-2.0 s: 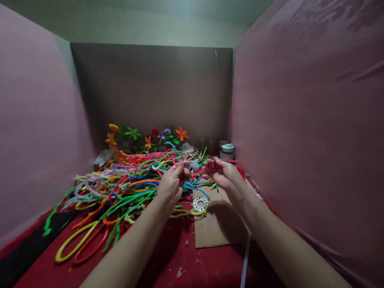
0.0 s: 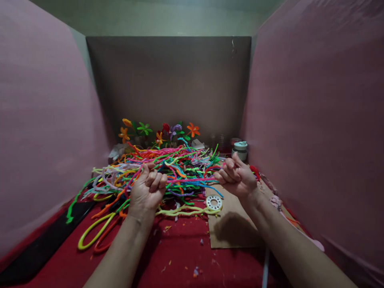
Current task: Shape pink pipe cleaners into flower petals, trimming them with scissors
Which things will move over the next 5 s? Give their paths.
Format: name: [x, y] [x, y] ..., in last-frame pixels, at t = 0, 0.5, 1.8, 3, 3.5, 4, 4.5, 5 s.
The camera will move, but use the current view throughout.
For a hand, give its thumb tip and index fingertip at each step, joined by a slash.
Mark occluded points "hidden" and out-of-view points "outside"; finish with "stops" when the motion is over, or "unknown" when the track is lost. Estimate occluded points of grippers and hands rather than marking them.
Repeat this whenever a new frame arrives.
pink pipe cleaner: [191, 181] [189, 175] [195, 180] [206, 212] [204, 222] [197, 235] [206, 233] [208, 236]
scissors with yellow and red handles: [112, 221] [112, 221] [112, 221] [112, 221] [112, 221] [105, 227] [132, 226] [162, 225]
left hand: [147, 165]/[152, 166] [154, 169]/[156, 167] [160, 168]/[164, 163] [173, 174]/[172, 182] [176, 178]/[175, 184] [107, 237]/[104, 234] unknown
right hand: [234, 152]/[232, 169] [223, 160]/[220, 158] [232, 162]/[237, 174] [180, 186]/[180, 190] [183, 187]/[179, 191] [181, 198]/[177, 199] [186, 196]/[186, 198] [185, 198]/[187, 199]

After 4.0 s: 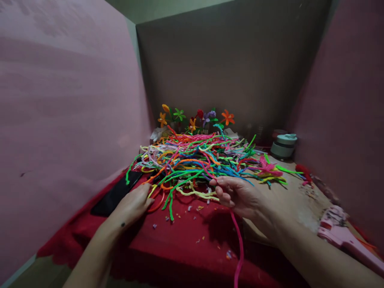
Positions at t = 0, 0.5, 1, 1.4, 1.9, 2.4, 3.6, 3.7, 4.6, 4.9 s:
pink pipe cleaner: [234, 220] [247, 222] [250, 225] [250, 226] [249, 226] [255, 227] [263, 225] [263, 225] [257, 220] [250, 212]
scissors with yellow and red handles: [151, 192] [172, 196] [198, 202] [198, 203] [196, 199] [195, 201] [191, 208] [191, 209] [180, 190] [143, 210]
right hand: [218, 182]/[213, 182] [224, 181]/[224, 183] [225, 182]/[226, 183] [225, 186]/[224, 184] [226, 189]/[225, 184] [230, 190]/[226, 185] [233, 196]/[229, 194] [232, 194]/[229, 191] [230, 185]/[227, 182] [233, 176]/[233, 170]

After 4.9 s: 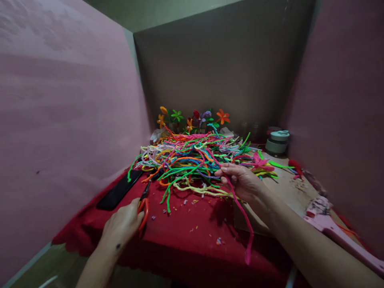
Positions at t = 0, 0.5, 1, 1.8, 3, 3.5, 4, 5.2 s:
pink pipe cleaner: [237, 202] [215, 186] [206, 174] [206, 176] [223, 194] [220, 157] [210, 163] [224, 152]
scissors with yellow and red handles: [143, 204] [153, 182] [157, 184] stops
left hand: [145, 207]/[143, 205] [158, 183]/[159, 179] [196, 178]/[200, 178] [178, 169]/[182, 170] [231, 160]/[230, 158] [216, 142]/[205, 148] [209, 137]/[204, 143] [231, 162]/[228, 166]
right hand: [223, 171]/[223, 166] [229, 162]/[229, 159] [231, 161]/[234, 158] [231, 159]/[235, 160] [236, 152]/[230, 163] [221, 164]/[220, 167] [213, 176]/[215, 181] [224, 166]/[225, 172]

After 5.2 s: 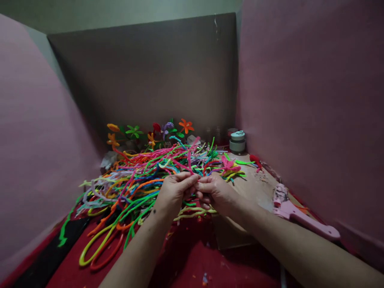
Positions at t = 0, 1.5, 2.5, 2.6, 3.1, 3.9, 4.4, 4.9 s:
pink pipe cleaner: [190, 168] [187, 179] [191, 181] [193, 181] [191, 176] [189, 187] [196, 183] [191, 176]
left hand: [199, 178]/[197, 184] [189, 174]/[184, 184] [194, 176]/[192, 184] [195, 177]/[192, 183] [191, 185]/[192, 187] [190, 181]/[187, 179] [194, 188]/[190, 194] [190, 179]/[189, 184]
right hand: [192, 186]/[196, 192] [190, 194]/[197, 201] [197, 185]/[197, 188] [197, 184]/[197, 187] [198, 189]/[198, 191] [195, 185]/[196, 190] [194, 193]/[196, 199] [193, 187]/[196, 192]

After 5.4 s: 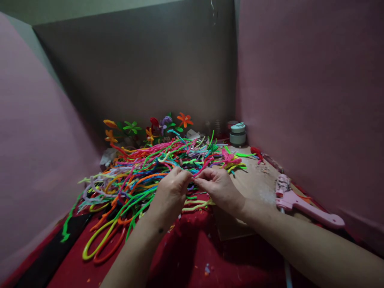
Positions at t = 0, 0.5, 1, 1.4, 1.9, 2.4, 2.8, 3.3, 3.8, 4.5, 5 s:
pink pipe cleaner: [194, 175] [188, 175] [188, 180] [190, 185] [191, 193] [195, 194] [193, 192] [196, 195] [196, 202] [200, 184] [204, 180]
left hand: [188, 181]/[194, 185] [188, 174]/[183, 185] [191, 180]/[186, 189] [188, 178]/[184, 186] [191, 178]/[190, 183] [191, 176]/[189, 182] [190, 179]/[189, 184] [192, 175]/[192, 184] [192, 175]/[193, 184] [197, 172]/[197, 176] [203, 178]/[203, 180]
right hand: [194, 180]/[197, 187] [194, 178]/[196, 184] [195, 179]/[188, 176] [190, 183]/[191, 192] [189, 187]/[193, 192] [190, 189]/[193, 195] [192, 191]/[197, 200] [189, 191]/[195, 197] [190, 189]/[191, 192] [196, 172]/[199, 174] [201, 170]/[207, 171]

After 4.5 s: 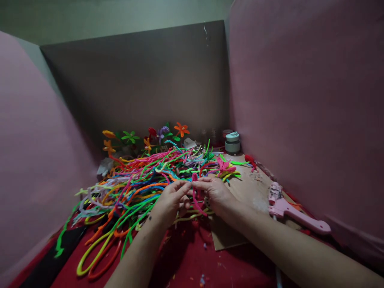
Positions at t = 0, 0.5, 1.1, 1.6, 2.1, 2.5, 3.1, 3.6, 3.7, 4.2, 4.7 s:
pink pipe cleaner: [196, 194] [200, 190] [201, 186] [198, 187] [198, 189] [197, 182] [195, 183] [198, 191] stops
left hand: [193, 183]/[193, 186] [198, 189]/[199, 190] [198, 192]/[203, 190] [192, 190]/[192, 194] [195, 195]/[194, 197] [194, 189]/[189, 180] [197, 193]/[194, 194] [189, 197]/[194, 183] [193, 199]/[198, 186] [189, 202]/[192, 176] [191, 203]/[197, 184]
right hand: [192, 183]/[195, 185] [197, 180]/[203, 181] [196, 182]/[201, 181] [195, 183]/[199, 185] [194, 185]/[200, 189] [196, 180]/[199, 183] [193, 185]/[198, 190] [195, 183]/[201, 186] [195, 185]/[200, 186] [192, 189]/[197, 190] [193, 186]/[200, 187]

